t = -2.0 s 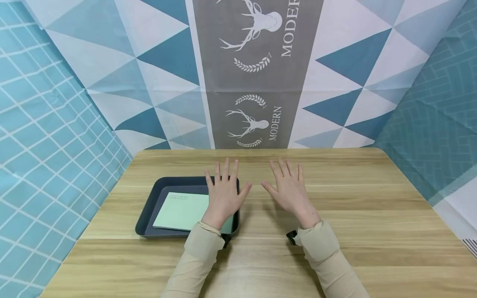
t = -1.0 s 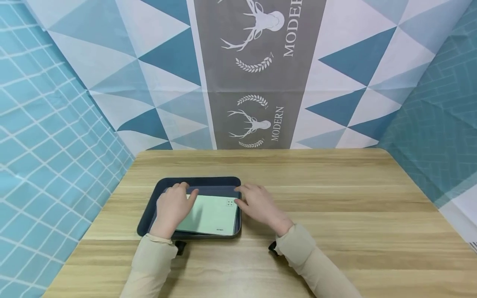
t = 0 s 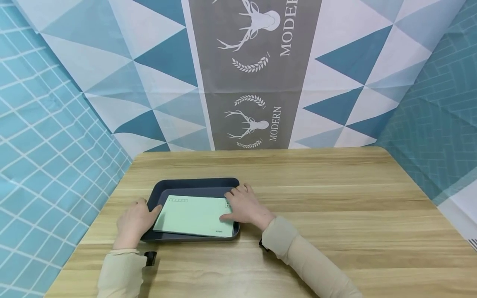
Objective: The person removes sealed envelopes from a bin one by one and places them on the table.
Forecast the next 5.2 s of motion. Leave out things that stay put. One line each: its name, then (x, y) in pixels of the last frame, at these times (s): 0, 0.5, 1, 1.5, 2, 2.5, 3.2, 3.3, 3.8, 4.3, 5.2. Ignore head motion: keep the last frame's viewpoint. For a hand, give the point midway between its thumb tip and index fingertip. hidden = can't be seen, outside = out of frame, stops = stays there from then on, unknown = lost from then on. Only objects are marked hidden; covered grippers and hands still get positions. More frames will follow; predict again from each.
light green envelope: (195, 215) (195, 215) (196, 214) (195, 213) (194, 212) (195, 202) (202, 189) (204, 187) (205, 172) (212, 159) (209, 168)
left hand: (144, 209) (136, 213) (134, 216) (135, 214) (135, 215) (137, 215) (139, 217) stops
right hand: (218, 209) (220, 209) (219, 206) (218, 207) (217, 200) (222, 189) (229, 175) (229, 174) (231, 163) (239, 160) (234, 165)

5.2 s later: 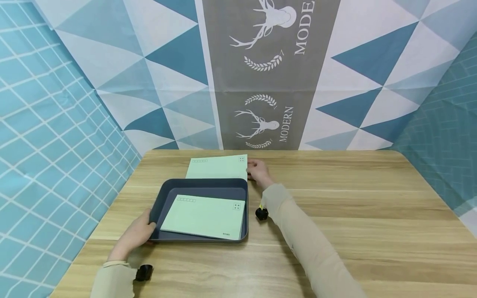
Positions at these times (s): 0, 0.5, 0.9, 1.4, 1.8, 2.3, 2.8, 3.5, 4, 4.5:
right hand: (242, 166) (242, 170) (241, 172) (240, 175) (239, 170) (232, 187) (228, 210) stops

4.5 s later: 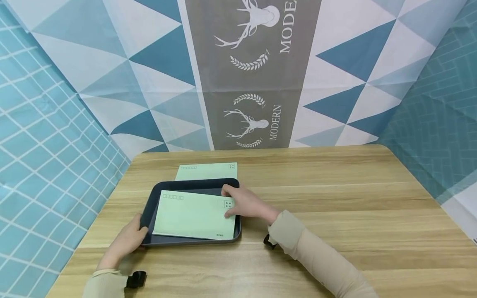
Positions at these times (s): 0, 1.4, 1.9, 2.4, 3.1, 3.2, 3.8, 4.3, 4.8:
light green envelope: (195, 214) (200, 198) (207, 192) (213, 185) (232, 171) (234, 170) (250, 156) (264, 155) (268, 156)
right hand: (219, 210) (228, 188) (233, 178) (241, 177) (261, 168) (263, 166) (278, 157) (290, 155) (293, 156)

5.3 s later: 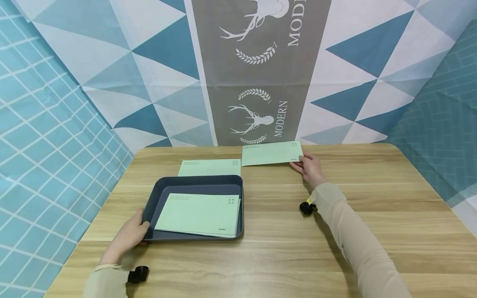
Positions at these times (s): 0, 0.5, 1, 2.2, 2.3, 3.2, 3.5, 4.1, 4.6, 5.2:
right hand: (298, 155) (297, 158) (298, 160) (299, 161) (299, 161) (297, 162) (294, 161) (269, 169) (236, 186) (229, 205)

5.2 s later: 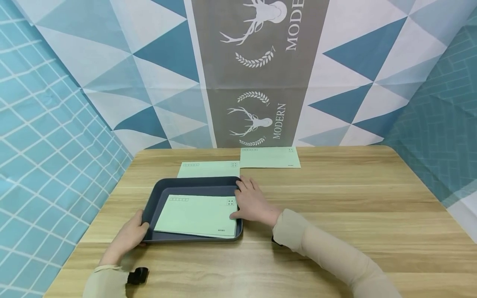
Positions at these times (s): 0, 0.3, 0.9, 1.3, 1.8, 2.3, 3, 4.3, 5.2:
light green envelope: (198, 214) (197, 214) (197, 214) (196, 214) (196, 210) (200, 198) (210, 195) (259, 174) (280, 176)
right hand: (228, 206) (229, 206) (228, 205) (229, 212) (229, 205) (231, 191) (244, 187) (291, 172) (310, 173)

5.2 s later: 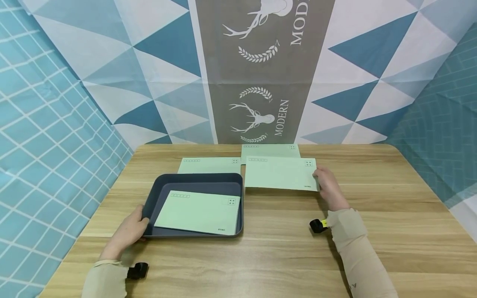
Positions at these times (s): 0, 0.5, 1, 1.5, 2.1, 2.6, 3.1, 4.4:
right hand: (312, 171) (309, 174) (305, 175) (306, 175) (306, 176) (308, 178) (308, 178) (302, 181)

